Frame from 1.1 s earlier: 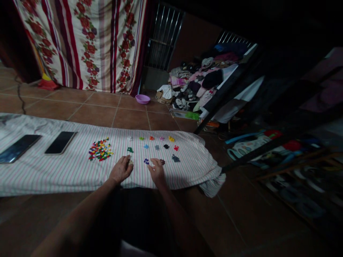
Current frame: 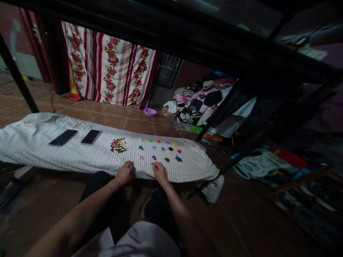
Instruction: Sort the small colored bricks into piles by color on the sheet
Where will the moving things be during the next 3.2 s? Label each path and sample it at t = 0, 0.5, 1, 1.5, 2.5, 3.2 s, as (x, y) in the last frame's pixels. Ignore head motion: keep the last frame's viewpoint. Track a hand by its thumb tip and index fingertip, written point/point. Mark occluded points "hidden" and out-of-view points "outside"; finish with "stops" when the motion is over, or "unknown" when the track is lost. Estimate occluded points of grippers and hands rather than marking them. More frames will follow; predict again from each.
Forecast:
left hand: (131, 171)/(135, 171) (137, 170)/(140, 171) (136, 167)/(139, 167) (124, 153)/(126, 151) (120, 150)/(120, 144) (116, 148)/(118, 144)
right hand: (155, 167)/(150, 165) (145, 166)/(141, 164) (139, 159)/(136, 158) (130, 151)/(126, 150) (125, 149)/(124, 150) (125, 150)/(123, 150)

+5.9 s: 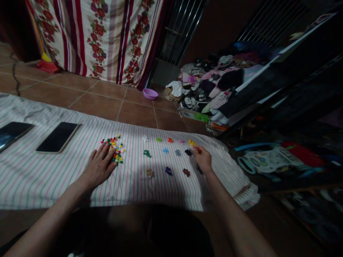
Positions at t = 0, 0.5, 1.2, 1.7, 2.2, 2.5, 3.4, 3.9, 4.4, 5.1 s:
small brown brick: hidden hidden hidden hidden hidden hidden hidden (102, 153) (123, 151) (188, 162)
left hand: (114, 162)/(114, 150) (104, 158)/(109, 147) (84, 158)/(95, 155) (90, 160)/(101, 156) (92, 161)/(104, 155) (92, 161)/(104, 155) (93, 157)/(103, 155) (94, 157)/(104, 153) unknown
right hand: (194, 149)/(192, 147) (134, 152)/(131, 150) (121, 157)/(114, 156) (115, 157)/(108, 156) (105, 157)/(101, 155) (104, 155)/(102, 156) (104, 155)/(102, 155) (104, 153)/(102, 154) (125, 152)/(122, 153) (192, 164)/(186, 163)

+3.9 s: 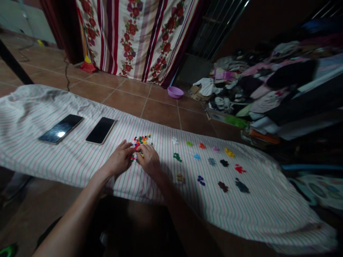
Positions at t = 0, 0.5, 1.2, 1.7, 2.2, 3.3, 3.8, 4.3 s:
small brown brick: (136, 151) (156, 152) (227, 177) (223, 183) hidden hidden hidden hidden
right hand: (138, 152)/(136, 152) (158, 154)/(154, 154) (234, 181)/(225, 177) (230, 187)/(222, 184) (231, 184)/(223, 181) (144, 153)/(139, 153) (131, 146)/(128, 145) (131, 145)/(129, 145)

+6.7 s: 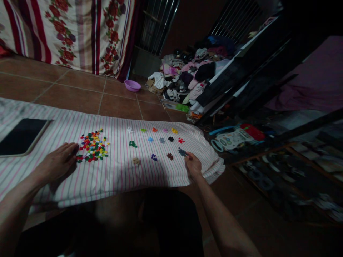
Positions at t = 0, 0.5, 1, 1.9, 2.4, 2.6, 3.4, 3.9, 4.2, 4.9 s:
small black brick: hidden hidden hidden hidden hidden hidden (98, 131) (98, 132) (109, 135) (159, 139)

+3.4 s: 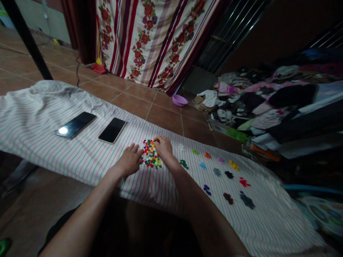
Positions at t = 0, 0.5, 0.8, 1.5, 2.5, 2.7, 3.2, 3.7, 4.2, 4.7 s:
small black brick: (154, 141) (156, 142) (164, 148) (215, 170) (232, 180) hidden hidden hidden hidden hidden
right hand: (156, 142)/(153, 142) (158, 145)/(155, 142) (166, 150)/(163, 148) (220, 172)/(218, 168) (236, 184)/(231, 180) (237, 183)/(232, 178) (227, 177)/(223, 174) (194, 163)/(188, 160) (161, 150)/(155, 148) (147, 140)/(142, 141)

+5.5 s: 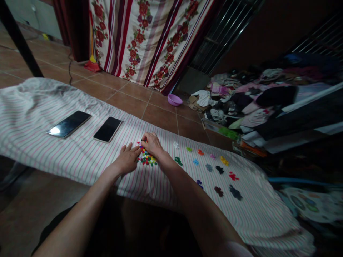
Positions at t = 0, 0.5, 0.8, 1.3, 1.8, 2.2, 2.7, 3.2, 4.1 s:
small black brick: (141, 141) (154, 142) (171, 148) (209, 162) (226, 172) (226, 173) hidden hidden hidden
right hand: (144, 142)/(142, 141) (156, 144)/(152, 145) (173, 148)/(169, 149) (211, 163)/(207, 160) (227, 172)/(224, 169) (229, 174)/(225, 171) (226, 174)/(221, 171) (225, 171)/(221, 169) (175, 147)/(171, 145)

